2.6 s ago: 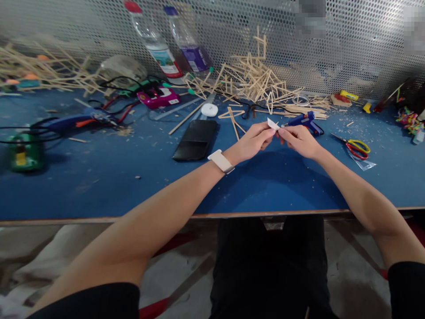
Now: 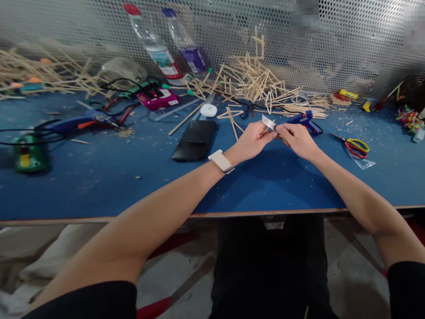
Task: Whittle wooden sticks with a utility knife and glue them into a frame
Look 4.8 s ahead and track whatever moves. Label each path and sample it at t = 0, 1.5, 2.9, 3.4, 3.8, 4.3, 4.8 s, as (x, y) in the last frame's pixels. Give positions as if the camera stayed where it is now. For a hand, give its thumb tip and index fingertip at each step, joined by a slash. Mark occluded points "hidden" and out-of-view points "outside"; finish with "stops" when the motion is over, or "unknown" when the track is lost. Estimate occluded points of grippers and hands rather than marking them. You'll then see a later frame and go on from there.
left hand: (284, 132)/(272, 136) (283, 129)/(271, 138) (281, 132)/(273, 137) (282, 128)/(274, 139) (279, 126)/(272, 135) (275, 126)/(272, 136) (274, 129)/(273, 136)

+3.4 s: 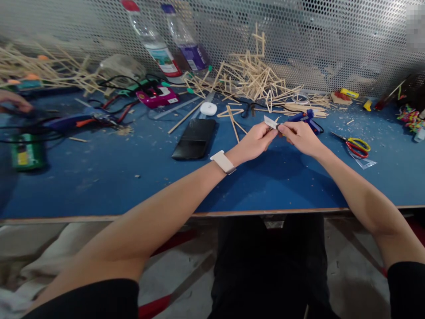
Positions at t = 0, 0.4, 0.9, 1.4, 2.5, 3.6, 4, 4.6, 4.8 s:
left hand: (282, 127)/(274, 138) (279, 125)/(272, 134) (275, 125)/(272, 135) (274, 127)/(274, 134) (279, 126)/(273, 135) (278, 125)/(273, 132) (276, 121)/(269, 133) (281, 123)/(273, 133) (281, 123)/(273, 134)

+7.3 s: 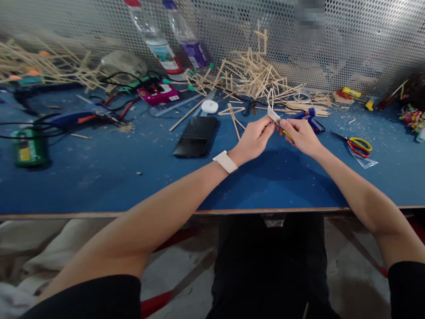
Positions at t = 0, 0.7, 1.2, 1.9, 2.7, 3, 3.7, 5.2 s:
yellow-handled utility knife: (280, 125) (279, 125) (279, 125) (286, 117) (281, 125) (282, 120) (280, 126) (284, 118)
left hand: (276, 122)/(275, 133) (285, 126)/(276, 133) (288, 124)/(274, 134) (283, 121)/(277, 131) (284, 121)/(277, 131) (282, 119)/(273, 133) (282, 122)/(275, 132) (280, 118)/(272, 132)
right hand: (278, 117)/(282, 136) (278, 119)/(283, 137) (278, 117)/(283, 137) (287, 110)/(286, 131) (279, 117)/(283, 137) (281, 113)/(284, 134) (279, 118)/(282, 138) (283, 110)/(286, 134)

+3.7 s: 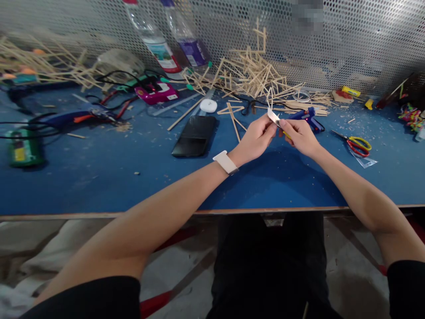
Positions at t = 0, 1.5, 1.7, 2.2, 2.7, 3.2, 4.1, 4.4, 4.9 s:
yellow-handled utility knife: (280, 125) (283, 117) (278, 123) stops
right hand: (278, 117)/(281, 137) (282, 109)/(285, 133) (277, 116)/(282, 137) stops

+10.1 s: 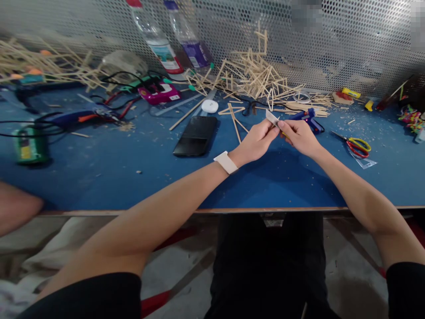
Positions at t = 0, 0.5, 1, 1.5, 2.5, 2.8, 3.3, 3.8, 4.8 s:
left hand: (283, 125)/(274, 134) (282, 128)/(274, 136) (284, 126)/(273, 136) (281, 129)/(274, 138) (283, 131)/(273, 139) (285, 131)/(273, 139) (281, 138)/(275, 137) (280, 133)/(275, 139) (277, 131)/(276, 137)

